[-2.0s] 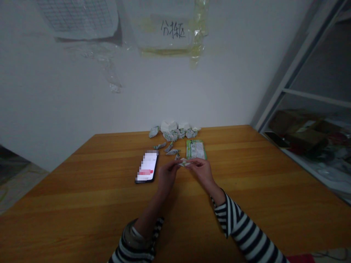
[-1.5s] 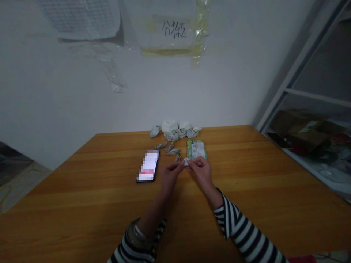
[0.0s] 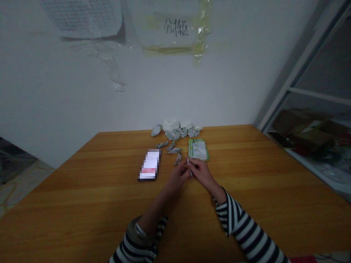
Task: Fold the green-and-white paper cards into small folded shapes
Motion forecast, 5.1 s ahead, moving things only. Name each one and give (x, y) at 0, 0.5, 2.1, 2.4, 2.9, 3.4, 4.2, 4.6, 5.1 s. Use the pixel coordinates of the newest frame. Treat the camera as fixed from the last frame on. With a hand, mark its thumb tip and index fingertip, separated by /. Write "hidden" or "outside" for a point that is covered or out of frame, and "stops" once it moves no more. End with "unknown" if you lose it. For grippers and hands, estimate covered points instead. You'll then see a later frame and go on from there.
small folded green-and-white paper card: (190, 169) (186, 164) (181, 183) (180, 180) (184, 164) (186, 169) (186, 165) (187, 166) (184, 163)
left hand: (194, 170)/(195, 166) (188, 167)/(188, 159) (177, 161)/(177, 157) (171, 158)/(172, 155) (183, 162)/(183, 167) (185, 166)/(187, 169) (186, 164)/(190, 167) (186, 162)/(190, 163) (178, 158)/(181, 160)
right hand: (188, 164)/(184, 161) (191, 165)/(186, 162) (183, 168)/(182, 167) (180, 184)/(178, 176) (190, 164)/(183, 159) (185, 167)/(180, 162) (187, 165)/(183, 161) (188, 162)/(186, 161) (190, 160)/(189, 160)

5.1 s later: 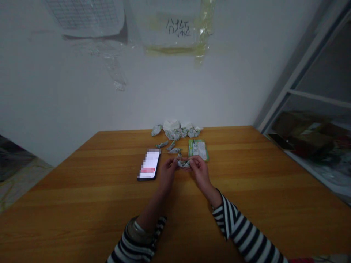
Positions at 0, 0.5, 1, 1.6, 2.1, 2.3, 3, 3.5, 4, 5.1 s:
small folded green-and-white paper card: (184, 164) (182, 166) (182, 163) (186, 162) (186, 162) (183, 161) (184, 163) (189, 170) (191, 170) (177, 159)
left hand: (178, 158)/(181, 160) (177, 159)/(178, 160) (176, 159)/(178, 159) (184, 163)/(182, 159) (187, 166)/(184, 161) (188, 167)/(186, 163) (185, 166)/(186, 165) (189, 168)/(193, 171) (191, 169)/(195, 167) (178, 160)/(178, 157)
right hand: (190, 160)/(189, 160) (182, 171)/(181, 163) (186, 164)/(185, 164) (190, 164)/(189, 164) (191, 165)/(191, 167) (187, 165)/(189, 168) (187, 162)/(187, 158) (190, 163)/(190, 168) (191, 162)/(192, 164) (198, 159)/(194, 156)

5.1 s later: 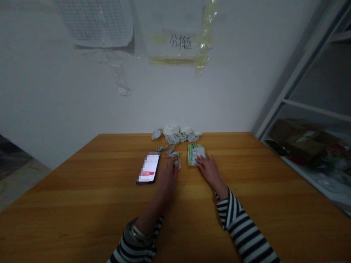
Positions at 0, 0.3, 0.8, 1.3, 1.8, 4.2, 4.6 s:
green-and-white paper card with yellow stripe: (196, 154) (195, 155) (181, 162) (186, 163) (186, 164) (181, 169) (187, 162)
left hand: (178, 164)/(178, 161) (177, 160)/(181, 163) (177, 165)/(179, 160) (182, 164)/(184, 163) (181, 163)/(183, 163) unknown
right hand: (197, 164)/(194, 161) (201, 162)/(195, 157) (191, 170)/(188, 170) (193, 165)/(193, 171) (193, 165)/(194, 172) (189, 170)/(186, 162) (191, 165)/(189, 164)

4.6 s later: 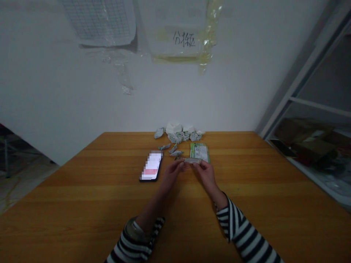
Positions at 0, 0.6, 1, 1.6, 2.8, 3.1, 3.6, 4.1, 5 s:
green-and-white paper card with yellow stripe: (189, 161) (190, 160) (189, 162) (193, 177) (194, 170) (190, 168) (185, 173) (189, 171) (186, 170)
left hand: (184, 164)/(185, 160) (185, 164)/(183, 165) (185, 163)/(181, 161) (190, 172)/(191, 173) (190, 169)/(190, 177) (185, 167)/(185, 173) (186, 168)/(182, 175) (188, 166)/(187, 167) (185, 164)/(183, 169)
right hand: (194, 164)/(192, 163) (194, 162)/(193, 168) (194, 163)/(193, 170) (192, 168)/(192, 167) (198, 163)/(198, 171) (196, 162)/(195, 170) (191, 174)/(186, 168) (191, 167)/(191, 170) (190, 167)/(191, 168)

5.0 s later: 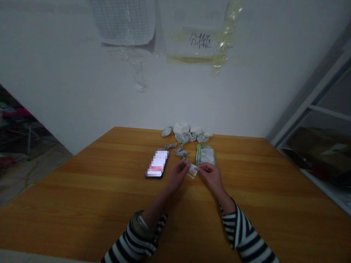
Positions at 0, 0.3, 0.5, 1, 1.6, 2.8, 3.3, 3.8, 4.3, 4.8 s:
right hand: (196, 168)/(197, 169) (197, 168)/(198, 169) (197, 168)/(198, 170) (196, 167)/(194, 167) (198, 167)/(195, 170) (199, 167)/(197, 172) (196, 168)/(195, 175) (191, 174)/(192, 175) (192, 173)/(192, 170) (199, 167)/(199, 169)

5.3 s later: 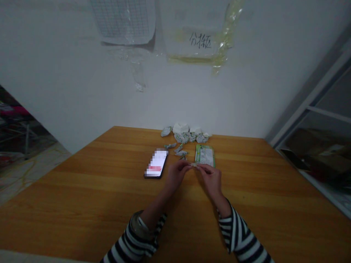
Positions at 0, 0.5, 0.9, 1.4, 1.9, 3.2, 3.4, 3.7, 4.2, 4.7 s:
green-and-white paper card with yellow stripe: (194, 165) (193, 163) (194, 163) (196, 163) (194, 166) (193, 173) (192, 175) (189, 172) (192, 170) (194, 167)

